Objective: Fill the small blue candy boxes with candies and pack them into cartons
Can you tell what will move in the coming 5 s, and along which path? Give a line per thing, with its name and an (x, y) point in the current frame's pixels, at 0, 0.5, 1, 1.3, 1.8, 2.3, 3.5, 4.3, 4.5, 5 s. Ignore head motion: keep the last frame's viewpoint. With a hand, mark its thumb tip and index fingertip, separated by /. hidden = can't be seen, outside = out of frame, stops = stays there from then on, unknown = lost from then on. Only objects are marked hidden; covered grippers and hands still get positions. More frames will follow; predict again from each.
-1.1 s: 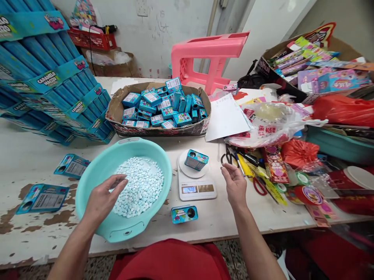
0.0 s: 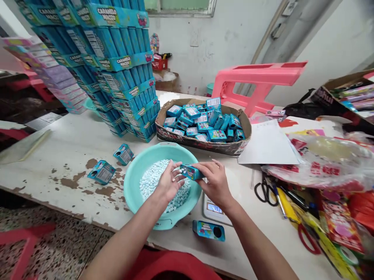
small blue candy box: (191, 172) (224, 172) (229, 179) (230, 180) (237, 182) (108, 164) (106, 185) stops
small blue candy box: (209, 230) (209, 230) (209, 230) (209, 230) (209, 230) (209, 230) (204, 203) (185, 224) (198, 204) (174, 180)
left hand: (172, 160)/(179, 164) (178, 178)/(176, 173) (167, 176)/(165, 174) (192, 167)/(191, 161) (235, 188)/(245, 178) (121, 170)/(108, 160) (205, 226)/(199, 183) (187, 201)/(183, 201) (178, 188)/(175, 187) (163, 153)/(162, 155)
right hand: (200, 177)/(193, 166) (222, 176)/(228, 169) (241, 184)/(248, 176) (266, 202)/(264, 197) (268, 216)/(267, 213) (236, 228)/(232, 218) (207, 210)/(213, 185) (197, 210)/(192, 196) (211, 191)/(204, 185) (171, 184)/(175, 173)

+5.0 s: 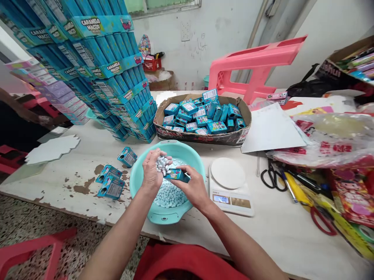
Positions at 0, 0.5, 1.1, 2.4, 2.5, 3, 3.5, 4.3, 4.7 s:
small blue candy box: (177, 176) (177, 179) (186, 167) (176, 182) (176, 182) (177, 180) (179, 180) (227, 170) (229, 166)
left hand: (160, 150)/(160, 153) (164, 152)/(164, 156) (168, 163)/(169, 163) (159, 155)/(159, 161) (160, 155)/(159, 162) (161, 152)/(162, 159) (165, 151)/(166, 159) (164, 179)/(163, 173) (163, 174)/(161, 168)
right hand: (173, 180)/(176, 169) (173, 181)/(177, 171) (185, 170)/(189, 160) (171, 185)/(173, 175) (171, 185)/(173, 175) (172, 183)/(175, 173) (174, 183)/(177, 173) (230, 173)/(235, 164) (224, 177)/(236, 166)

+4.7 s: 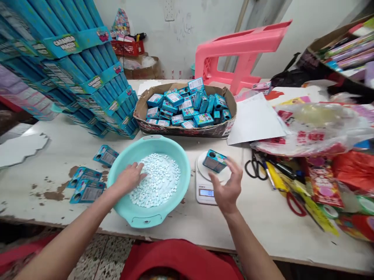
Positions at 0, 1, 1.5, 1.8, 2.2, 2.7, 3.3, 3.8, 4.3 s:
small blue candy box: (215, 161) (215, 161) (215, 161) (215, 161) (215, 161) (215, 161) (215, 161) (215, 161) (166, 169)
small blue candy box: hidden hidden hidden hidden (203, 167) (187, 224) (191, 223) (186, 214) (186, 214)
handful of pale blue candies: hidden hidden (138, 179) (138, 179) (135, 176) (139, 178) (138, 179) (138, 179) (130, 163)
right hand: (207, 175)/(219, 162) (180, 151)/(179, 143) unknown

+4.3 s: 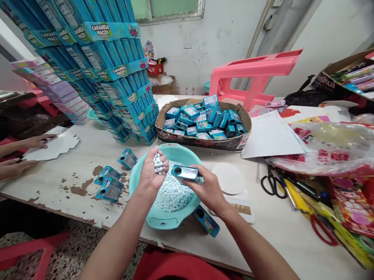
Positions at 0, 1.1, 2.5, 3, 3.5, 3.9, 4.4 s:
small blue candy box: (185, 173) (180, 176) (230, 172) stops
small blue candy box: (206, 221) (206, 221) (206, 221) (206, 221) (206, 221) (217, 218) (188, 183)
handful of pale blue candies: (158, 163) (167, 162) hidden hidden hidden hidden hidden
left hand: (160, 148)/(159, 154) (165, 143)/(163, 154) (193, 201)/(191, 196) (182, 205)/(179, 207) unknown
right hand: (185, 180)/(188, 169) (178, 181)/(180, 171) (193, 190)/(193, 191) (197, 192)/(196, 187) (213, 243)/(218, 218) (218, 225)/(222, 214) (185, 187)/(189, 170)

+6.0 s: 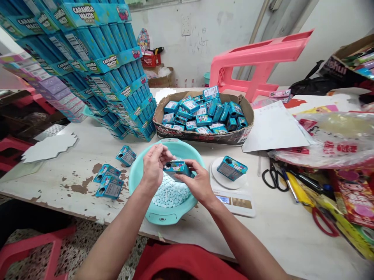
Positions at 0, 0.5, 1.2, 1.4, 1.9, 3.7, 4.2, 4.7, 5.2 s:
small blue candy box: (178, 170) (185, 166) (188, 166) (190, 167) (175, 178) (187, 163) (182, 169) (174, 180) (174, 178)
left hand: (163, 145)/(166, 149) (174, 167)/(175, 164) (193, 195)/(188, 200) (183, 189)/(179, 193) (154, 152)/(155, 159) (186, 202)/(183, 204) (172, 184)/(166, 190) (154, 154)/(156, 162) (158, 151)/(159, 161)
right hand: (176, 174)/(180, 163) (186, 171)/(193, 162) (188, 170)/(195, 162) (189, 171)/(195, 161) (172, 182)/(175, 174) (187, 168)/(193, 160) (181, 174)/(186, 165) (172, 185)/(173, 175) (172, 183)/(174, 173)

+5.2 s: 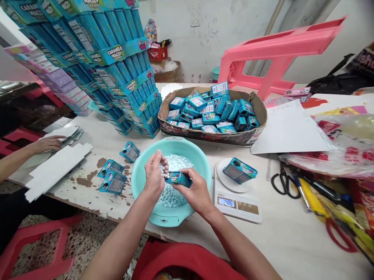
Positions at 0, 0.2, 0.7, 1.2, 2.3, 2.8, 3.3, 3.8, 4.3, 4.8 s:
small blue candy box: (240, 171) (240, 171) (240, 171) (240, 171) (241, 167) (186, 172) (190, 170) (241, 170) (243, 174) (243, 174)
small blue candy box: (178, 179) (179, 178) (185, 182) (235, 237) (223, 235) stops
left hand: (162, 151)/(164, 160) (160, 150)/(161, 159) (153, 148)/(154, 157) (176, 180)/(168, 186) (165, 165)/(165, 171) (174, 136)/(175, 154) (177, 138)/(180, 150) (160, 144)/(161, 151) (170, 158)/(166, 159) (209, 163)/(204, 166)
right hand: (175, 184)/(178, 174) (177, 183)/(180, 174) (189, 189)/(194, 175) (241, 249)/(246, 233) (243, 171)/(250, 162) (185, 180)/(188, 167) (188, 175)/(191, 165) (244, 175)/(249, 167) (284, 194)/(286, 189) (287, 222)/(290, 218)

